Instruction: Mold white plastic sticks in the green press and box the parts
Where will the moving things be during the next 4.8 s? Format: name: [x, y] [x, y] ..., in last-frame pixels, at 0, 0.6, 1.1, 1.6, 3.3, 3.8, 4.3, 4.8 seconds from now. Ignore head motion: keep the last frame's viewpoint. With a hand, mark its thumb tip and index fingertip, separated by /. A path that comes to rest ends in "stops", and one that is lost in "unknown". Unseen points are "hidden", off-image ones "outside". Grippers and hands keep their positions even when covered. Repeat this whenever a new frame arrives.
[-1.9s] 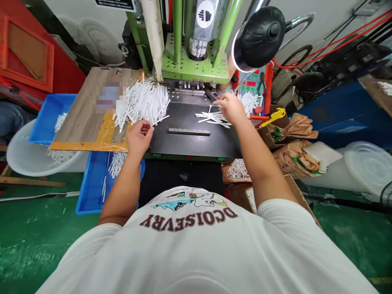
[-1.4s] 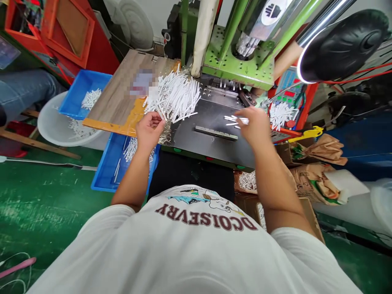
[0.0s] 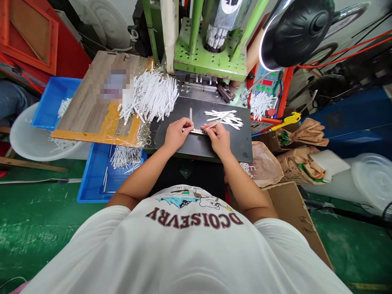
perforated metal bar: hidden hidden hidden [210, 64] [208, 65] [205, 67] [203, 66] [199, 113]
flat white stick: [191, 115] [198, 125] [198, 125] hidden hidden hidden hidden hidden
flat white stick: hidden hidden [191, 107] [206, 126] hidden hidden hidden hidden
left hand: [192, 128]/[193, 128] [160, 119]/[166, 112] [161, 120]/[160, 117] [186, 127]/[188, 129] [203, 59]/[202, 62] [194, 60]/[195, 60] [184, 63]/[184, 59] [183, 108]/[181, 106]
right hand: [204, 128]/[204, 128] [182, 111]/[185, 105] [191, 122]/[193, 112] [209, 132]/[204, 133] unknown

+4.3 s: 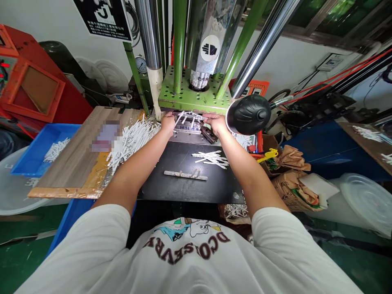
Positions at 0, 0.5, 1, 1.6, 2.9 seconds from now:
perforated metal bar: [189, 117] [188, 159] [183, 170] [189, 169] [184, 168]
left hand: [173, 115]/[173, 111] [173, 155]/[171, 151] [177, 165]/[180, 157] [174, 168]/[177, 166] [203, 151]/[201, 134]
right hand: [204, 117]/[201, 118] [202, 167]/[203, 160] [185, 168]/[182, 166] [201, 147]/[202, 150] [206, 139]/[206, 141]

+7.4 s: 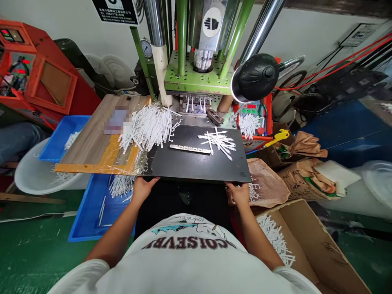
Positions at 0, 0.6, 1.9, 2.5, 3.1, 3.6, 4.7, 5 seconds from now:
left hand: [158, 176]/[154, 170] [158, 175]/[153, 170] [186, 140]/[189, 139] [149, 153]/[152, 149] [156, 150]/[157, 147] [185, 148]/[188, 149] [147, 155]/[151, 153] [142, 158]/[144, 155]
right hand: [226, 180]/[235, 174] [226, 179]/[235, 174] [201, 139]/[195, 122] [218, 150]/[215, 145] [178, 144]/[174, 140] [197, 149]/[194, 149] [165, 144]/[161, 141] [159, 145]/[158, 138]

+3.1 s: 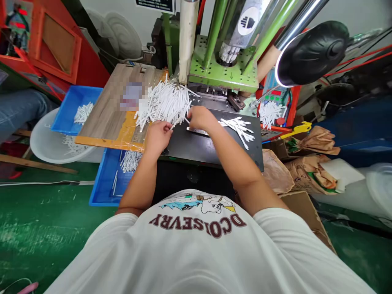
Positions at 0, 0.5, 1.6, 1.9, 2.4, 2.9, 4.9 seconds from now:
pile of molded white sticks: [238, 127] [238, 127] [238, 127] [238, 127] [238, 127] [238, 127] [272, 103]
flat white stick: hidden hidden hidden [159, 129] [189, 117] [200, 127] hidden
flat white stick: hidden hidden [174, 124] [173, 123] [219, 149] [219, 129] hidden
left hand: [172, 130]/[173, 128] [202, 131]/[204, 132] [162, 134]/[166, 132] [157, 137]/[160, 134] [189, 129]/[189, 125] [195, 130]/[199, 132] [199, 78]/[202, 71]
right hand: [194, 127]/[190, 122] [213, 134]/[210, 133] [181, 125]/[176, 121] [175, 125]/[174, 118] [209, 151]/[204, 151] [219, 133]/[214, 132] [254, 91]/[251, 84]

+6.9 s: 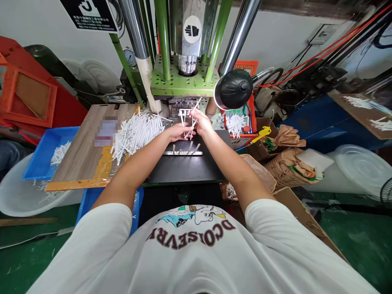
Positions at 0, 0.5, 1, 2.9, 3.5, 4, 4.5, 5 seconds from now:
perforated metal bar: [183, 153] [183, 153] [183, 153] [185, 103] stops
small bunch of molded white sticks: [188, 125] [211, 135] [208, 140] stops
white plastic runner: [189, 110] [255, 154] hidden hidden hidden hidden hidden hidden
left hand: [197, 128]/[192, 127] [207, 140]/[205, 139] [176, 104]/[178, 105] [171, 110]/[171, 102] [180, 104]/[176, 106] [180, 104]/[176, 107] [175, 104]/[172, 103] [174, 106]/[178, 102]
right hand: [188, 112]/[190, 109] [259, 146]/[256, 148] [247, 156]/[246, 154] unknown

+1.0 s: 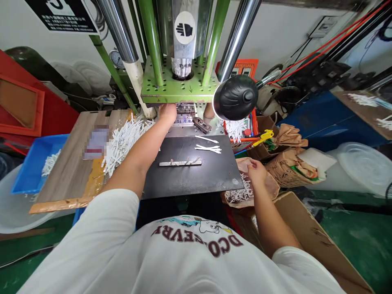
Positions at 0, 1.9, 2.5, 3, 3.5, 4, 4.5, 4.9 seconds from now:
perforated metal bar: [180, 163] [181, 106] stops
left hand: [172, 108]/[174, 109] [167, 115]/[167, 105] [176, 108]/[172, 110] [176, 108]/[172, 111] [171, 108]/[167, 107] [170, 111]/[174, 106] [168, 138]/[172, 122] [148, 204]/[140, 200]

